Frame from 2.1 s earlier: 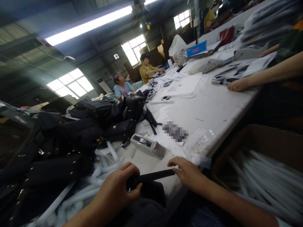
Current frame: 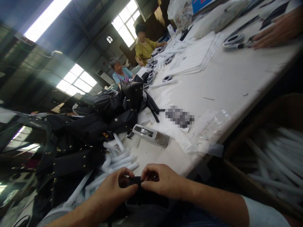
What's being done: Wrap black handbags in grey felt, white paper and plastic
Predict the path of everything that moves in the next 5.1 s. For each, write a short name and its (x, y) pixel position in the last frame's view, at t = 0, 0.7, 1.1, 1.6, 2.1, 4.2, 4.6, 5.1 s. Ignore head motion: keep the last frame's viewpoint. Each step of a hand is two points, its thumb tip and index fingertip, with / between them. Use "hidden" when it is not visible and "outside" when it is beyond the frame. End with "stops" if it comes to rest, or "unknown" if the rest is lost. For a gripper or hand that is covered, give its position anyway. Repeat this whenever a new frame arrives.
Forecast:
black handbag wrapped in grey felt: (146, 203) (146, 205) (147, 206) (149, 197) outside outside stops
black leather strap: (135, 181) (134, 182) (132, 185) (116, 196) outside hidden outside outside
left hand: (138, 186)/(133, 179) (134, 192)/(135, 178) (135, 192)/(138, 181) (124, 199)/(127, 170) outside outside outside outside
right hand: (143, 187)/(142, 183) (141, 192)/(141, 186) (142, 193)/(140, 186) (141, 178)/(140, 174) outside unknown

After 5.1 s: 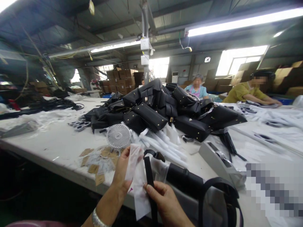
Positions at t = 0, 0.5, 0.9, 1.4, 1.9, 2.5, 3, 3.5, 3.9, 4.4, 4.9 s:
black leather strap: (151, 189) (148, 196) (143, 204) (137, 212) (137, 215) (138, 213) (141, 210) (140, 207) (139, 183) (136, 192) (136, 187)
translucent plastic strap sleeve: (137, 180) (126, 193) (128, 215) outside outside outside outside (130, 223) (125, 195) (113, 201) (117, 196)
left hand: (143, 153)/(137, 148) (130, 165)/(125, 158) (123, 200)/(123, 189) (133, 226)/(133, 217) (127, 220)/(131, 215) (130, 226)/outside (106, 211)/(108, 214) outside (123, 184)/(127, 182) (116, 171)/(115, 169) (118, 173)/(117, 169)
right hand: (146, 186)/(142, 193) (138, 199)/(139, 197) (132, 217)/(133, 217) outside/(127, 226) outside outside outside (131, 213)/(130, 214) (125, 183)/(126, 176) (135, 197)/(132, 207) (135, 192)/(132, 203)

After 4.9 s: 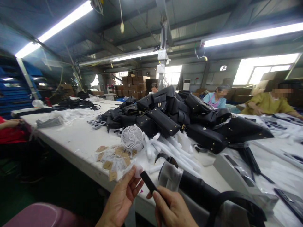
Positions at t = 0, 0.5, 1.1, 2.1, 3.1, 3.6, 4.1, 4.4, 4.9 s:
black leather strap: (151, 186) (153, 178) (177, 152) (251, 107) (241, 136) (242, 156) (243, 170) (243, 172) (198, 160)
translucent plastic strap sleeve: (133, 192) (138, 188) (142, 114) (208, 113) (209, 133) (217, 149) (221, 163) (238, 171) (215, 163)
left hand: (134, 171)/(133, 167) (143, 163)/(143, 164) (156, 126)/(153, 126) (210, 97)/(203, 108) (239, 131)/(214, 137) (257, 152)/(227, 155) (284, 176)/(244, 171) (273, 179)/(241, 170) (178, 154)/(172, 161)
right hand: (152, 190)/(147, 201) (153, 187)/(153, 198) (163, 139)/(161, 120) (229, 94)/(238, 109) (241, 125)/(223, 127) (242, 141)/(224, 147) (256, 152)/(234, 163) (263, 170)/(238, 171) (266, 176)/(259, 184)

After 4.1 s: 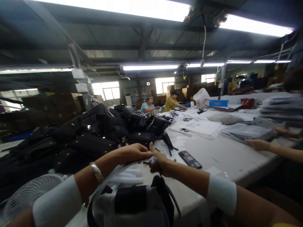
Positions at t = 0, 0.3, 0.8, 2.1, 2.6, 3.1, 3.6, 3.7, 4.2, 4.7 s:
black leather strap: (147, 160) (145, 162) (117, 174) (98, 175) (107, 171) (107, 176) (114, 176) (114, 178) (96, 173) (93, 173)
translucent plastic strap sleeve: (135, 163) (143, 164) (129, 167) (135, 154) (138, 154) (146, 151) (155, 147) (157, 147) (153, 146) (149, 146)
left hand: (155, 154)/(147, 161) (155, 157)/(148, 160) (91, 185)/(91, 195) (70, 203)/(78, 189) (67, 210)/(72, 201) (64, 186)/(76, 177) (76, 178)/(86, 169) (75, 178)/(85, 170) (95, 177)/(101, 168) (89, 178)/(97, 167)
right hand: (153, 142)/(145, 157) (148, 155)/(145, 162) (156, 156)/(157, 163) (93, 174)/(96, 176) (101, 172)/(110, 175) (104, 176)/(110, 179) (113, 175)/(118, 180) (112, 177)/(117, 183) (92, 173)/(98, 170) (90, 176)/(93, 175)

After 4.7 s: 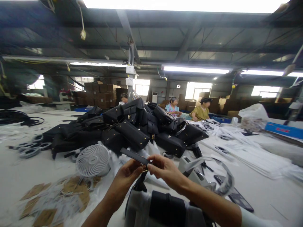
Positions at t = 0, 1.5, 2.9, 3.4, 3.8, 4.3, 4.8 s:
black leather strap: (147, 163) (179, 162) (171, 163) (169, 163) (185, 166) (167, 127) (158, 139)
translucent plastic strap sleeve: (215, 161) (181, 182) (171, 185) (170, 184) (159, 184) (172, 189) (170, 192)
left hand: (146, 166)/(148, 158) (159, 175)/(158, 168) (157, 171)/(161, 164) (158, 170)/(160, 165) (158, 172)/(159, 169) (154, 170)/(156, 168) (148, 180)/(148, 165)
right hand: (147, 165)/(145, 164) (183, 155)/(176, 154) (169, 162)/(165, 163) (164, 165)/(161, 163) (161, 177)/(156, 171) (160, 139)/(158, 134) (160, 109)/(153, 117)

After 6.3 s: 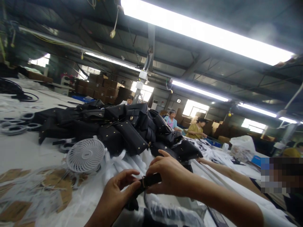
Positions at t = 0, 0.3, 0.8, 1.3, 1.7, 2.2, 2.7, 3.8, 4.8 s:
black leather strap: (151, 180) (134, 188) (118, 174) (115, 182) (144, 163) (166, 192) (159, 179) (151, 191) (139, 187)
translucent plastic strap sleeve: (173, 213) (175, 209) (176, 203) (181, 205) (190, 212) (183, 208) (175, 205) (195, 208) hidden
left hand: (140, 181)/(138, 174) (102, 194)/(103, 191) (68, 186)/(66, 178) (63, 169)/(60, 165) (137, 151)/(127, 146) (147, 202)/(146, 180) (156, 183)/(153, 175) (141, 196)/(145, 189) (137, 194)/(139, 184)
right hand: (148, 195)/(148, 183) (155, 191)/(154, 183) (149, 190)/(144, 176) (156, 197)/(143, 171) (148, 158)/(135, 154) (160, 165)/(154, 162) (158, 187)/(154, 174) (156, 196)/(155, 188) (141, 192)/(138, 188)

